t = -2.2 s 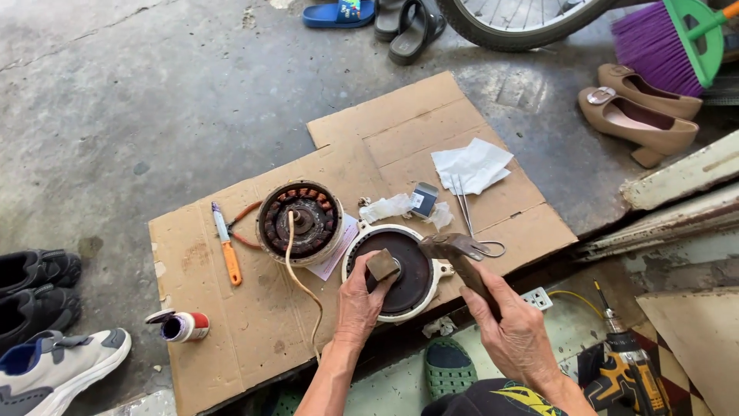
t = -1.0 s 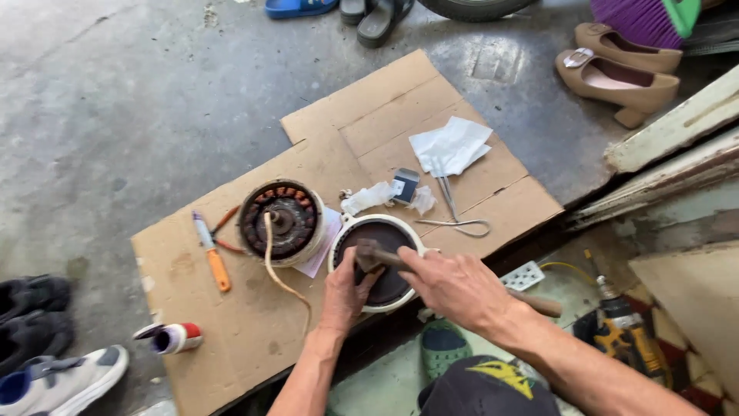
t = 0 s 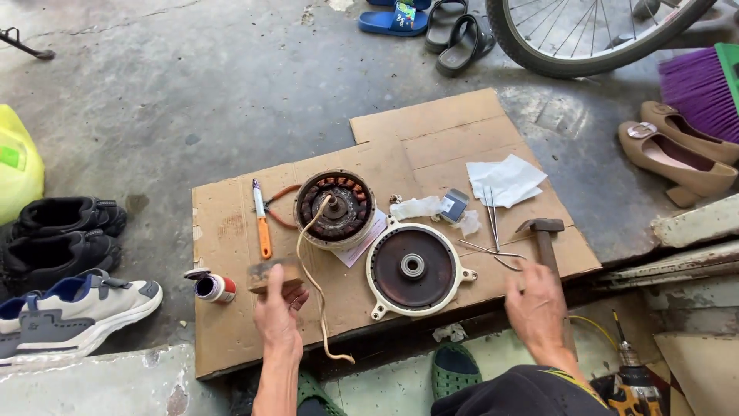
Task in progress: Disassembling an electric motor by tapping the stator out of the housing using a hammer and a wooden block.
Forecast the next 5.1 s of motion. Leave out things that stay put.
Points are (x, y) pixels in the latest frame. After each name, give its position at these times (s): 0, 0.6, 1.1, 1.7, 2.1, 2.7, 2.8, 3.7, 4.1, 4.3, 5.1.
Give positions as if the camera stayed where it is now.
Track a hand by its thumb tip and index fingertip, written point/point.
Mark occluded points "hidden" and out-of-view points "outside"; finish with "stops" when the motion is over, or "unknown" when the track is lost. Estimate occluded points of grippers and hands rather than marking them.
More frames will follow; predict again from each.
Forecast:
hammer with wooden handle: (548, 263) (548, 262) (548, 262) (548, 262) (548, 262) (548, 262) (548, 262) (543, 259) (555, 260) (566, 304) (488, 283)
wooden block: (275, 275) (251, 304) (251, 304) (251, 304) (251, 304) (251, 304) (251, 304) (246, 303) (254, 304) (298, 298) (405, 259)
round cream motor cover with bearing: (413, 268) (408, 266) (413, 265) (407, 236) (412, 257) (411, 281) (412, 283) (415, 269) stops
left hand: (275, 273)/(286, 276) (379, 329)/(359, 314) (376, 305)/(373, 299) (347, 259)/(347, 250) (355, 290)/(352, 286) (360, 293)/(343, 279) (365, 286)/(343, 272) (219, 294)/(222, 334) (240, 299)/(240, 309) (289, 306)/(294, 292) (413, 278)/(404, 250)
right hand: (514, 277)/(520, 258) (454, 262)/(463, 265) (462, 265)/(468, 274) (469, 236)/(464, 236) (459, 266)/(454, 254) (456, 249)/(444, 254) (448, 263)/(449, 253) (532, 263)/(555, 263) (548, 268)/(556, 271) (537, 305)/(533, 307) (475, 294)/(477, 266)

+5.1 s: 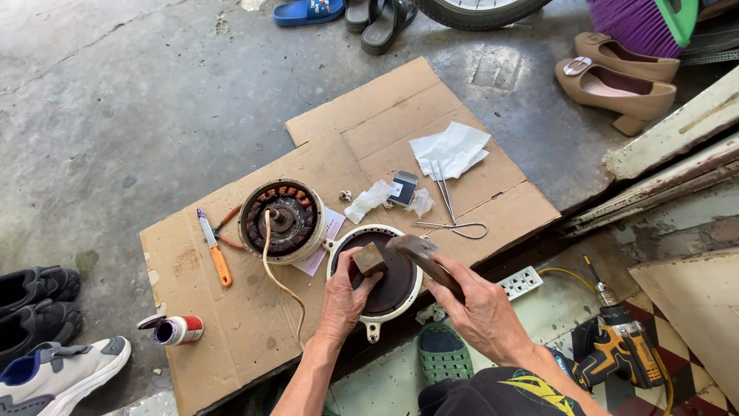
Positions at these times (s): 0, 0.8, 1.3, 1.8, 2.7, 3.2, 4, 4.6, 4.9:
hammer with wooden handle: (441, 275) (413, 274) (417, 267) (407, 251) (407, 264) (402, 264) (506, 219) (512, 244) (512, 244)
wooden block: (368, 260) (369, 264) (370, 259) (364, 263) (369, 265) (370, 269) (250, 304) (231, 344) (231, 344)
left hand: (379, 278)/(365, 251) (383, 276)/(367, 256) (382, 276)/(366, 255) (376, 278)/(360, 254) (374, 286)/(365, 258) (377, 286)/(365, 258) (275, 301)/(259, 301) (371, 338)/(376, 337) (381, 322)/(388, 318)
right hand: (432, 288)/(431, 257) (401, 270)/(390, 242) (408, 276)/(395, 247) (401, 259)/(387, 228) (404, 275)/(392, 244) (401, 279)/(386, 247) (501, 228)/(508, 219) (431, 292)/(429, 300) (428, 280)/(427, 266)

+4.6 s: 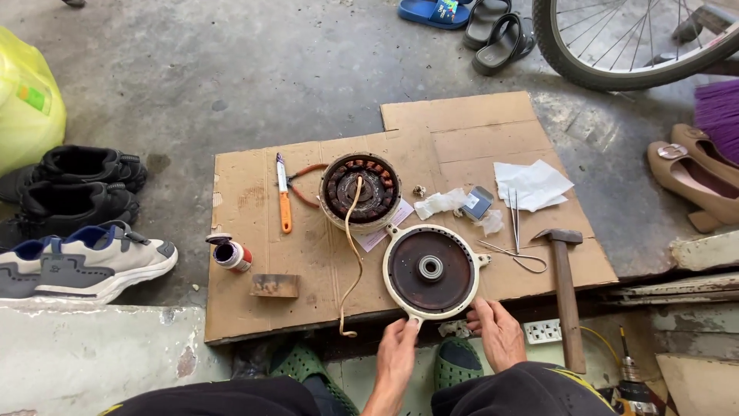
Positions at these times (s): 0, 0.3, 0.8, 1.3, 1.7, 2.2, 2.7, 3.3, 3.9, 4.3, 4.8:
hammer with wooden handle: (565, 285) (565, 285) (565, 285) (565, 285) (565, 285) (565, 285) (565, 285) (568, 282) (586, 308) (519, 290) (523, 246)
wooden block: (275, 285) (275, 285) (275, 285) (275, 285) (275, 285) (275, 285) (275, 285) (281, 281) (435, 258) (432, 256) (435, 252)
round cream motor cover with bearing: (431, 270) (443, 262) (460, 237) (453, 231) (434, 242) (430, 254) (437, 262) stops
left hand: (407, 324)/(406, 325) (432, 310)/(435, 310) (445, 256)/(454, 262) (397, 257)/(402, 263) (370, 281)/(381, 289) (352, 292)/(360, 290) (373, 280)/(368, 270) (285, 263)/(284, 296) (446, 277)/(428, 243) stops
right hand: (482, 300)/(472, 308) (489, 287)/(487, 275) (506, 260)/(500, 244) (499, 265)/(493, 236) (509, 231)/(491, 243) (478, 253)/(470, 259) (467, 294)/(457, 304) (553, 288)/(579, 294) (560, 317)/(563, 301) (514, 299)/(507, 285) (512, 262)/(515, 227)

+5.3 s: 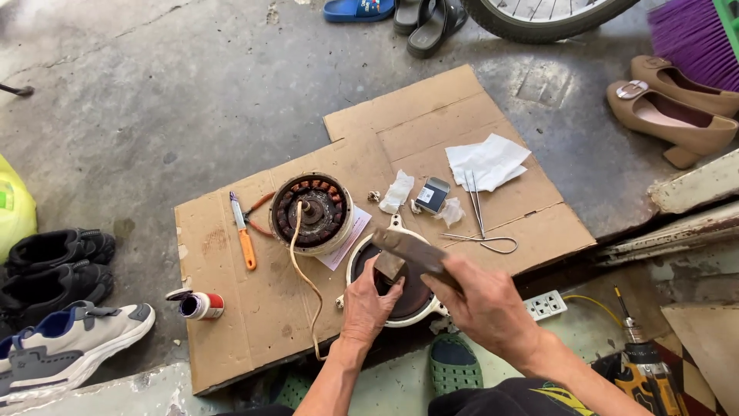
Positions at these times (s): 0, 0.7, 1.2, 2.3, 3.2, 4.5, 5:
hammer with wooden handle: (439, 268) (428, 282) (439, 262) (432, 282) (545, 240) stops
wooden block: (389, 267) (386, 273) (391, 267) (391, 272) (241, 327) (228, 330) (228, 330)
left hand: (400, 282)/(384, 253) (398, 288)/(385, 258) (399, 287)/(383, 258) (400, 288)/(392, 260) (252, 318)/(228, 344) (328, 349)/(316, 323) unknown
right hand: (433, 281)/(433, 257) (425, 290)/(421, 271) (435, 278)/(428, 251) (430, 286)/(426, 267) (486, 262)/(482, 236) (467, 257)/(467, 228) (397, 206)/(389, 195)

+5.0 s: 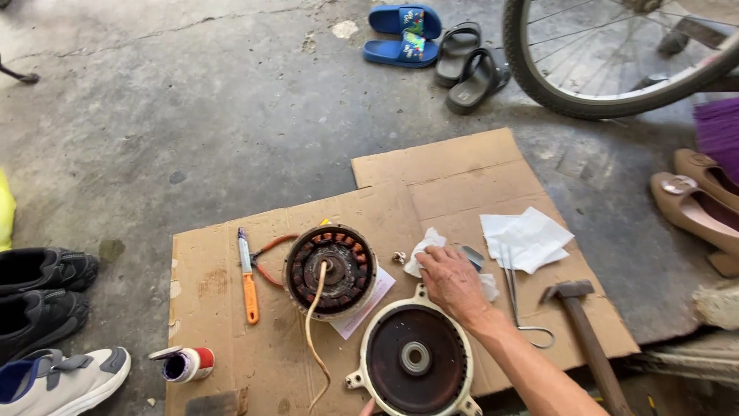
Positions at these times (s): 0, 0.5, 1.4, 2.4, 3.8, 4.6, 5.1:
orange-handled knife: (247, 275) (247, 275) (247, 275) (263, 264) (240, 383) (259, 281) (240, 262)
beige motor power cord: (312, 344) (312, 344) (312, 344) (312, 344) (312, 344) (312, 344) (286, 340)
right hand: (422, 272)/(414, 258) (433, 267)/(425, 235) (283, 415)/(279, 385) (418, 375)/(417, 351) (300, 343)/(266, 292) (389, 331)/(385, 300) (334, 294)/(326, 271)

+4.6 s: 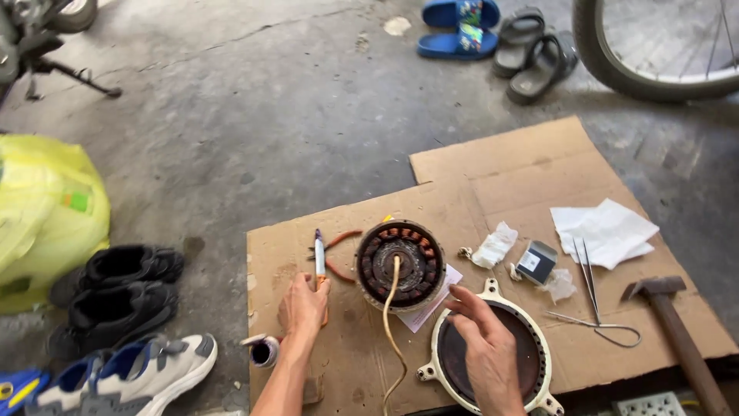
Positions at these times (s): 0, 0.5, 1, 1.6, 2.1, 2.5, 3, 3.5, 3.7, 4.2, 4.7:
orange-handled knife: (320, 275) (301, 257) stops
beige motor power cord: (393, 343) (353, 331) (354, 323) (351, 323) (351, 327) (343, 330) (340, 337) (336, 333) (348, 338) (410, 339) (426, 326)
left hand: (327, 281)/(309, 278) (362, 262)/(362, 257) (374, 263)/(366, 255) (371, 266)/(367, 256) (370, 272)/(367, 245) (375, 266)/(364, 251) (373, 264)/(368, 256) (367, 272)/(369, 256) (370, 283)/(356, 246) (421, 360)/(399, 337) (438, 359)/(404, 323)
right hand: (458, 321)/(450, 290) (397, 285)/(387, 264) (387, 286)/(377, 267) (388, 287)/(379, 265) (390, 274)/(378, 256) (398, 275)/(381, 254) (407, 267)/(371, 256) (385, 288)/(393, 259) (400, 271)/(382, 249) (396, 252)/(390, 273) (392, 261)/(409, 259)

